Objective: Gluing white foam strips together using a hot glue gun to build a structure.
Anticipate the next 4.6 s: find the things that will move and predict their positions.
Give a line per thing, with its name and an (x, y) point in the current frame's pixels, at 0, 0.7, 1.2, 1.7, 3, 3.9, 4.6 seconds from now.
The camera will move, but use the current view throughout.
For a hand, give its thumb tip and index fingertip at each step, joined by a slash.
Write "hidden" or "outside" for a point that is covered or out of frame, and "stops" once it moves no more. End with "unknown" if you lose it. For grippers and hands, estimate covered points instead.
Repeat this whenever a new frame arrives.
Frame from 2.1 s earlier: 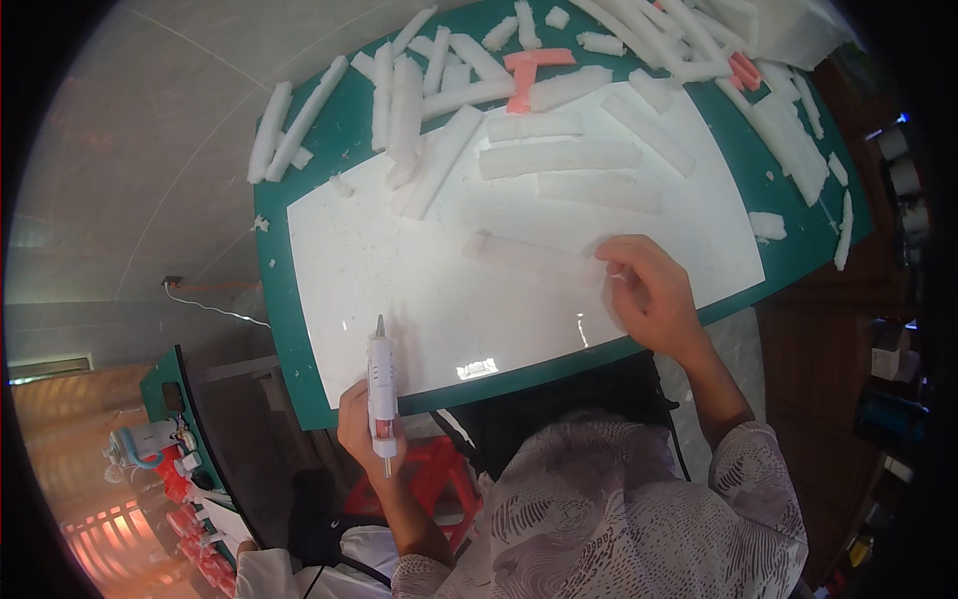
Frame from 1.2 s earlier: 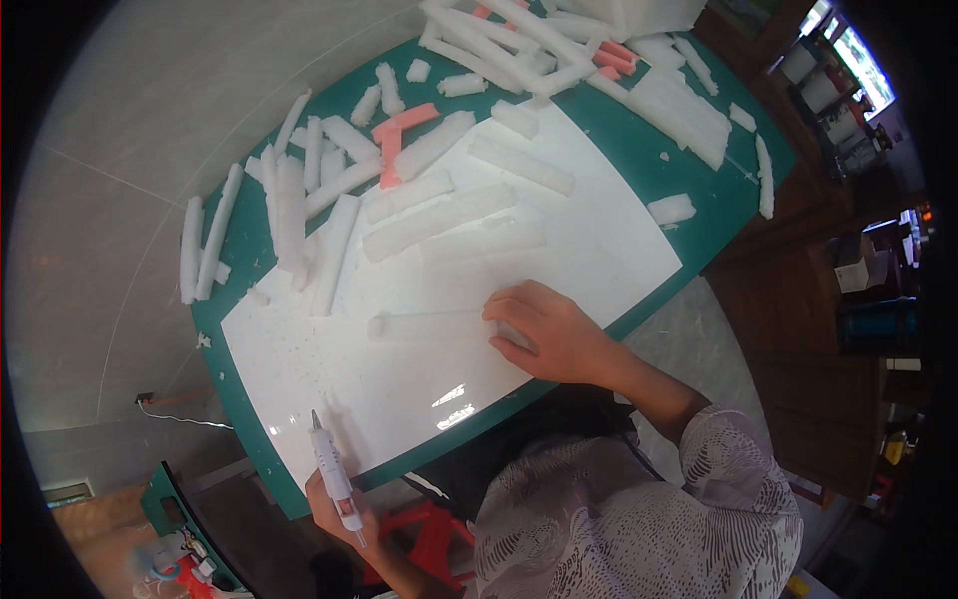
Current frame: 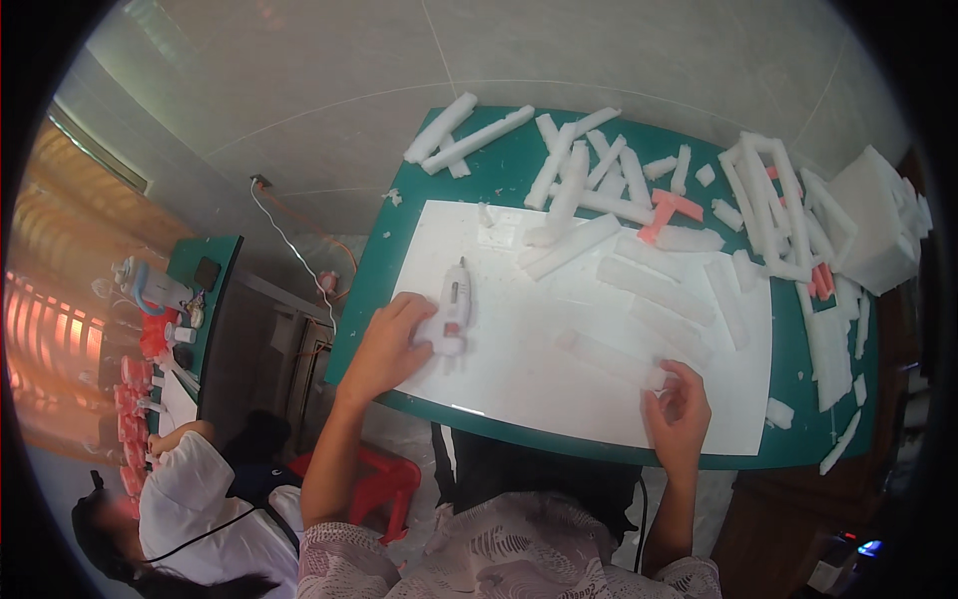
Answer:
small oblong white foam scrap: (485, 216) (485, 216) (485, 216) (485, 216) (485, 216) (508, 211) (462, 200)
left hand: (431, 342)/(433, 314) (387, 193)/(389, 177) (394, 201)/(390, 192) (417, 208)/(416, 201) (435, 215)/(439, 207) (501, 218)/(504, 214) (463, 205)/(474, 193)

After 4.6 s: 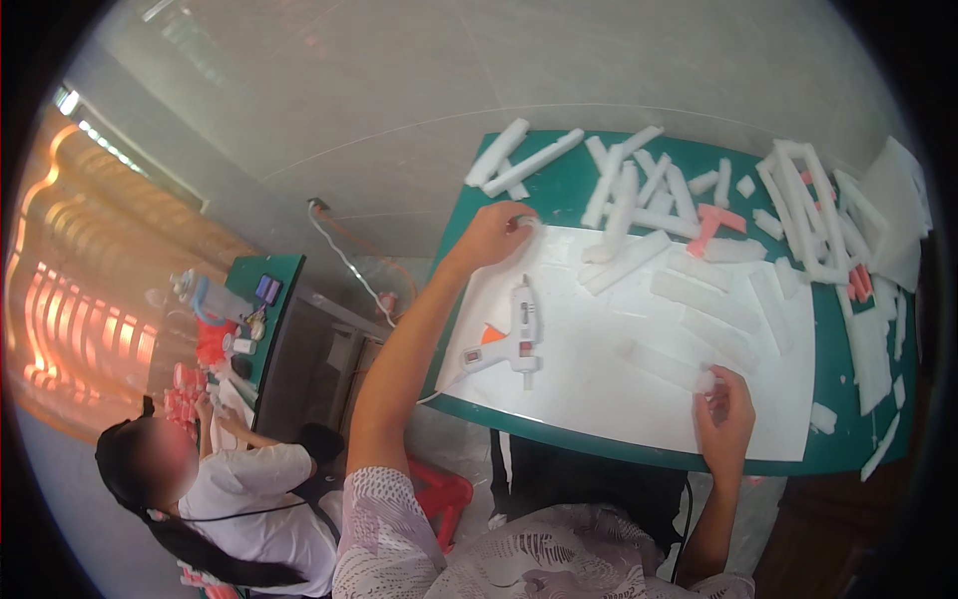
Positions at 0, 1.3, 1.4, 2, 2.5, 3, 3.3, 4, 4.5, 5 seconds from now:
white hot glue gun: (519, 331) (519, 331) (519, 331) (519, 331) (519, 331) (529, 327) (521, 326) (521, 329) (544, 366) (548, 360)
flat white foam strip: (718, 337) (718, 337) (718, 337) (718, 337) (718, 337) (722, 339) (727, 351) (766, 358) (762, 364) (758, 368)
small oblong white foam scrap: (527, 222) (408, 226) hidden hidden hidden hidden hidden hidden hidden hidden
left hand: (528, 226)/(537, 215) (410, 215)/(416, 201) (439, 196)/(442, 177) (433, 311)/(440, 304) (581, 408)/(588, 396) (490, 379)/(499, 352) (484, 367)/(499, 330) (489, 365)/(498, 332) (537, 394)/(537, 387) (537, 386)/(538, 376)
right hand: (704, 401)/(715, 371) (708, 401)/(718, 373) (707, 401)/(716, 373) (701, 404)/(712, 377) (701, 405)/(710, 383) (740, 371)/(747, 346) (750, 380)/(747, 366) (775, 391)/(758, 371) (769, 397)/(758, 377) (763, 402)/(756, 382)

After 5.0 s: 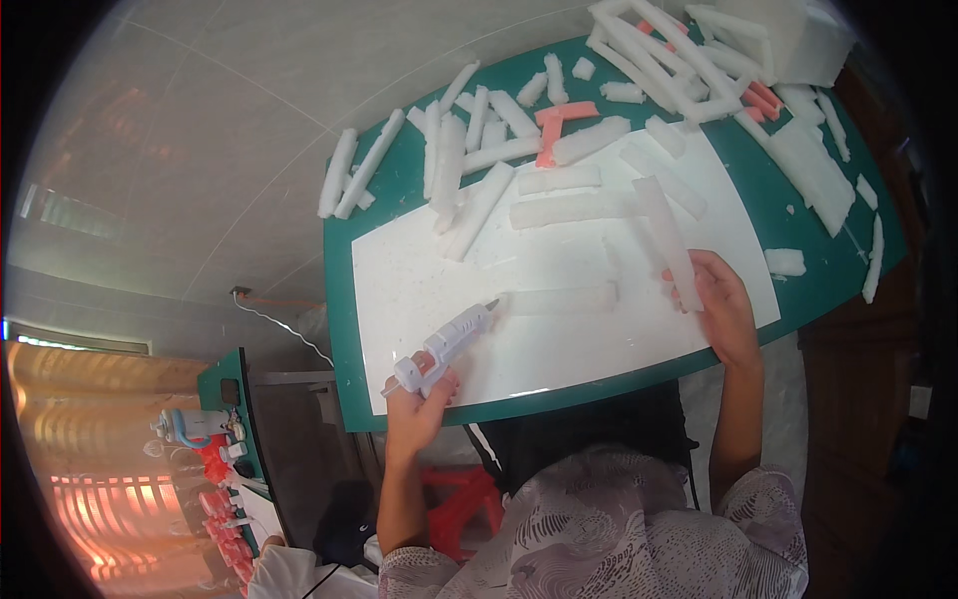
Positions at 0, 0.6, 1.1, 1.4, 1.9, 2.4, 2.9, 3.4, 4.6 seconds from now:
white hot glue gun: (445, 346) (413, 363) (429, 358) (185, 361) (508, 341) (519, 333) (522, 332) (505, 338) (393, 338)
white foam strip with end blocks: (557, 299) (557, 299) (557, 299) (557, 299) (537, 301) (529, 300) (529, 301) (526, 303) (528, 312)
flat white foam strip: (668, 244) (672, 241) (620, 241) (625, 245) (610, 246) (602, 248) (600, 251) (598, 251) (609, 254)
left hand: (447, 375)/(447, 364) (425, 388)/(424, 366) (418, 388)/(412, 359) (213, 392)/(215, 355) (498, 372)/(503, 356) (509, 365)/(506, 358) (511, 364)/(498, 361) (497, 368)/(501, 353) (389, 374)/(379, 349)
right hand: (693, 276)/(677, 258) (688, 276)/(676, 255) (635, 281)/(627, 251) (639, 285)/(633, 254) (630, 291)/(622, 259) (623, 300)/(616, 263) (624, 302)/(615, 266) (622, 301)/(613, 267) (629, 301)/(630, 261)

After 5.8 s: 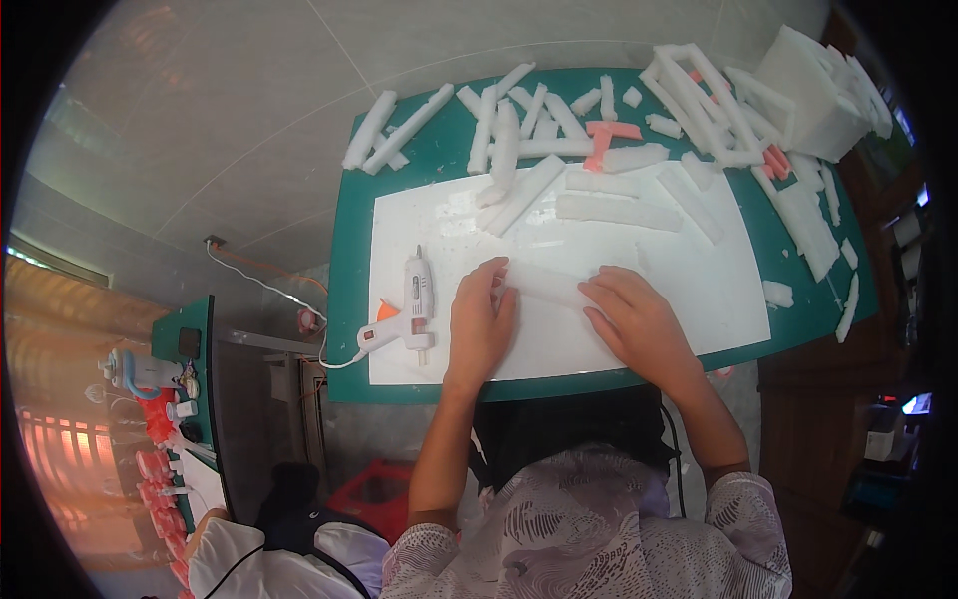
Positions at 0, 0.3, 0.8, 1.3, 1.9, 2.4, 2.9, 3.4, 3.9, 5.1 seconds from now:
white foam strip with end blocks: (545, 291) (542, 291) (565, 292) (560, 291) (564, 291) (563, 292) (560, 292) (559, 309) (571, 337) (570, 353)
flat white foam strip: (545, 279) (542, 278) (567, 280) (563, 280) (567, 281) (565, 282) (562, 282) (561, 295) (569, 316) (567, 334)
left hand: (510, 295)/(502, 264) (512, 295)/(505, 259) (508, 295)/(513, 264) (511, 297)/(507, 265) (523, 295)/(510, 265) (522, 293)/(510, 266) (510, 283)/(499, 266) (510, 307)/(495, 273) (525, 351)/(509, 301) (523, 372)/(510, 327)
right hand: (595, 316)/(591, 292) (592, 313)/(588, 290) (620, 319)/(622, 266) (615, 311)/(618, 269) (613, 311)/(616, 286) (611, 308)/(619, 296) (620, 295)/(624, 292) (622, 312)/(626, 278) (616, 349)/(614, 301) (627, 358)/(631, 319)

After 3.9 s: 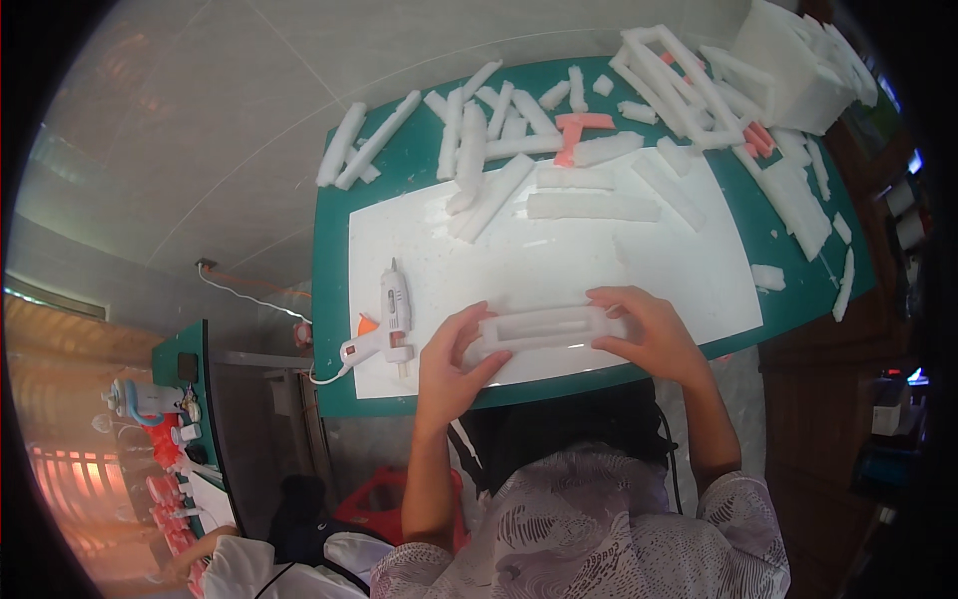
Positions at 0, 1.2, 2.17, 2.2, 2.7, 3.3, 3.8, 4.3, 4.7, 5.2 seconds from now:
white foam strip with end blocks: (551, 338) (552, 354) (554, 355) (554, 353) (555, 344) (562, 345) (561, 350) (551, 356) (545, 359) (557, 358)
flat white foam strip: (548, 317) (547, 336) (551, 336) (551, 334) (552, 323) (559, 324) (559, 329) (549, 336) stops
left hand: (506, 356)/(486, 307) (506, 376)/(489, 333) (507, 373)/(496, 338) (506, 373)/(496, 337) (513, 364)/(500, 324) (540, 362)/(532, 315) (529, 368)/(527, 326) (501, 376)/(480, 331) (490, 377)/(473, 329) (509, 376)/(493, 341)
right hand: (598, 347)/(593, 298) (611, 355)/(611, 317) (609, 351)/(610, 316) (609, 351)/(610, 315) (606, 347)/(600, 304) (601, 353)/(596, 311) (595, 357)/(592, 311) (600, 359)/(599, 304) (598, 365)/(596, 307) (600, 358)/(601, 312)

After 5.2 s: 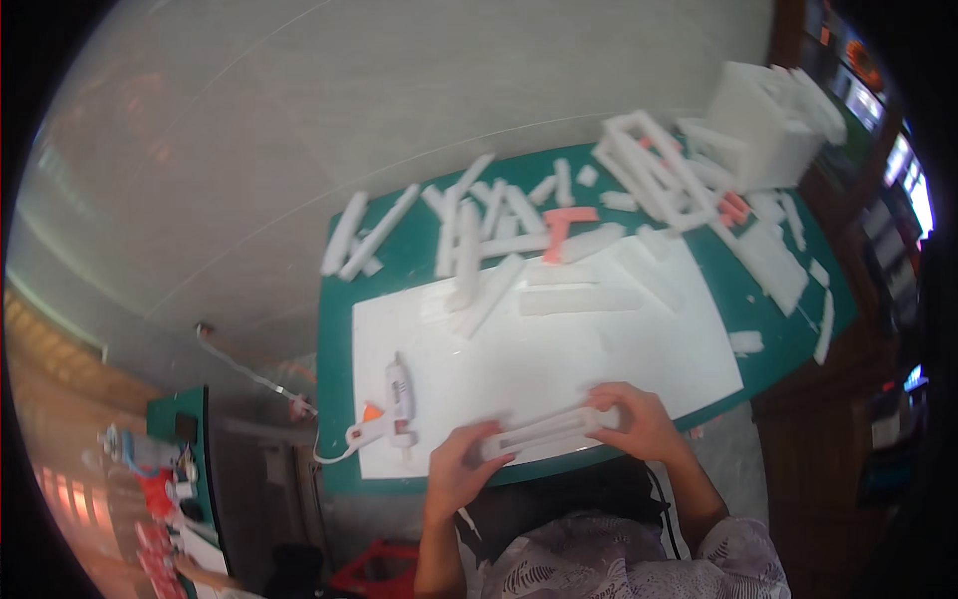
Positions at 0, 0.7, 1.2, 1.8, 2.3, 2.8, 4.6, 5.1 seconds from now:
white foam strip with end blocks: (551, 440) (555, 402) (594, 336) (659, 289) (716, 266) (793, 94) hidden hidden
flat white foam strip: (546, 422) (556, 389) (600, 323) (681, 292) (730, 260) (805, 87) hidden hidden
left hand: (507, 458)/(491, 427) (469, 442)/(464, 432) (467, 440)/(470, 435) (479, 443)/(481, 440) (485, 444)/(486, 441) (487, 437)/(486, 434) outside (570, 574)/(587, 557)
right hand: (591, 437)/(590, 396) (606, 406)/(608, 361) (639, 361)/(630, 337) (682, 341)/(659, 327) (750, 315)/(741, 288) (798, 98)/(817, 97) unknown

